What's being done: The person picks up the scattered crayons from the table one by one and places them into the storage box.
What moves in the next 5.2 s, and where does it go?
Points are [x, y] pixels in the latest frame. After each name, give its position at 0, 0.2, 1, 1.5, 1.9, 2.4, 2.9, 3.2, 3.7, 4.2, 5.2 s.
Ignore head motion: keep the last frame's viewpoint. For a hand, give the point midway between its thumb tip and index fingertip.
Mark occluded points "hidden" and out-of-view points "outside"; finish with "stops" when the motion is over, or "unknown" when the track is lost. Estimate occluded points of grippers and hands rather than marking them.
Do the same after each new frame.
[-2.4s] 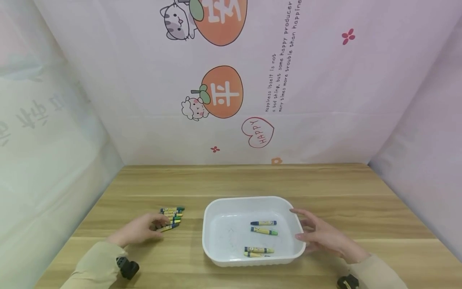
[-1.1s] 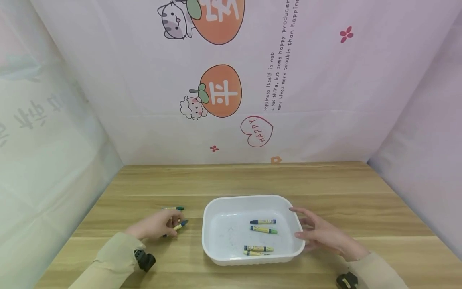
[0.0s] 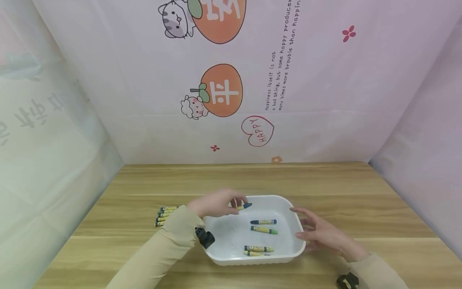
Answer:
dark blue crayon: [240, 208] [249, 214] [256, 241] stops
left hand: [248, 209] [257, 217] [264, 230] [261, 225] [250, 218] [235, 212] [205, 209] [191, 213] [179, 221] [176, 225] [173, 233]

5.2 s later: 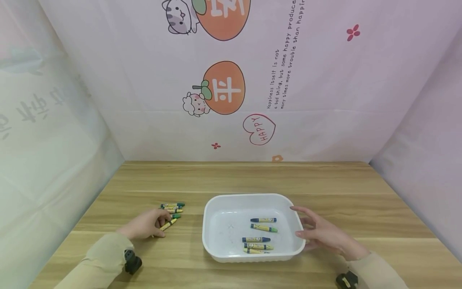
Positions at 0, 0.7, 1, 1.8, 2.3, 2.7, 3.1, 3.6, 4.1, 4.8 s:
pale yellow crayon: [167, 225] [174, 218] [187, 216] [239, 206] [254, 223] [252, 233] stops
left hand: [174, 230] [179, 223] [193, 219] [245, 208] [260, 225] [257, 231] [257, 229] [252, 220] [238, 212] [193, 210]

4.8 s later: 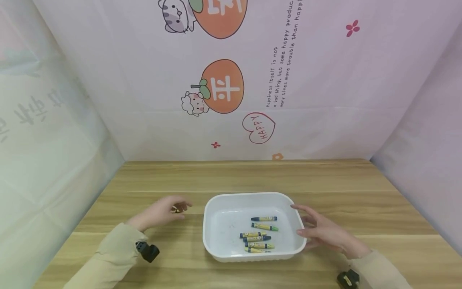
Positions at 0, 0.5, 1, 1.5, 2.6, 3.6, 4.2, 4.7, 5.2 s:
green crayon: [167, 217] [167, 217] [168, 219] [169, 221] [184, 214] [240, 204] [241, 217] [239, 222] [239, 222]
left hand: [193, 210] [176, 216] [176, 223] [175, 224] [192, 215] [247, 207] [248, 218] [247, 213] [241, 209]

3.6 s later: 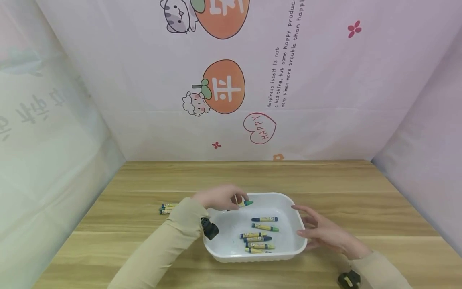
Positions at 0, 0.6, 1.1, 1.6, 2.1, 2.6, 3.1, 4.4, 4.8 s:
green crayon: [241, 205] [242, 217] [240, 222] stops
left hand: [248, 207] [249, 218] [248, 213] [242, 209] [228, 208] [213, 210] [191, 211] [176, 217] [176, 218]

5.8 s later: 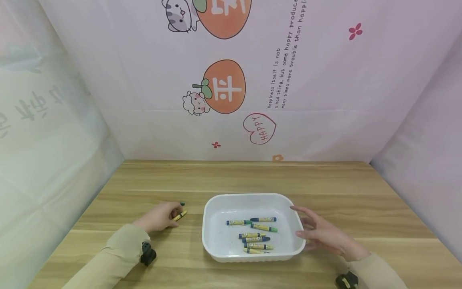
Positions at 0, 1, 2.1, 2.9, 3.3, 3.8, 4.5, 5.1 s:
golden yellow crayon: [178, 217] [206, 200] [240, 222] [238, 233] stops
left hand: [185, 220] [212, 203] [246, 224] [247, 215] [236, 210] [213, 204] [187, 207] [178, 208]

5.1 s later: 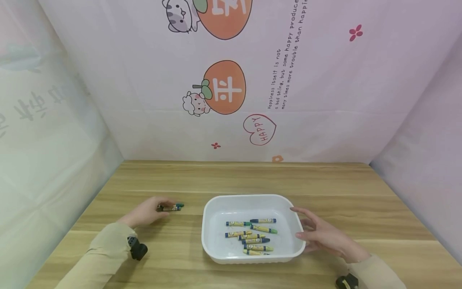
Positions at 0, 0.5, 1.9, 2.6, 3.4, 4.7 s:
dark green crayon: [169, 209] [170, 209] [174, 214] [178, 215] [215, 200] [239, 220]
left hand: [178, 208] [178, 210] [182, 217] [187, 216] [224, 202] [251, 217]

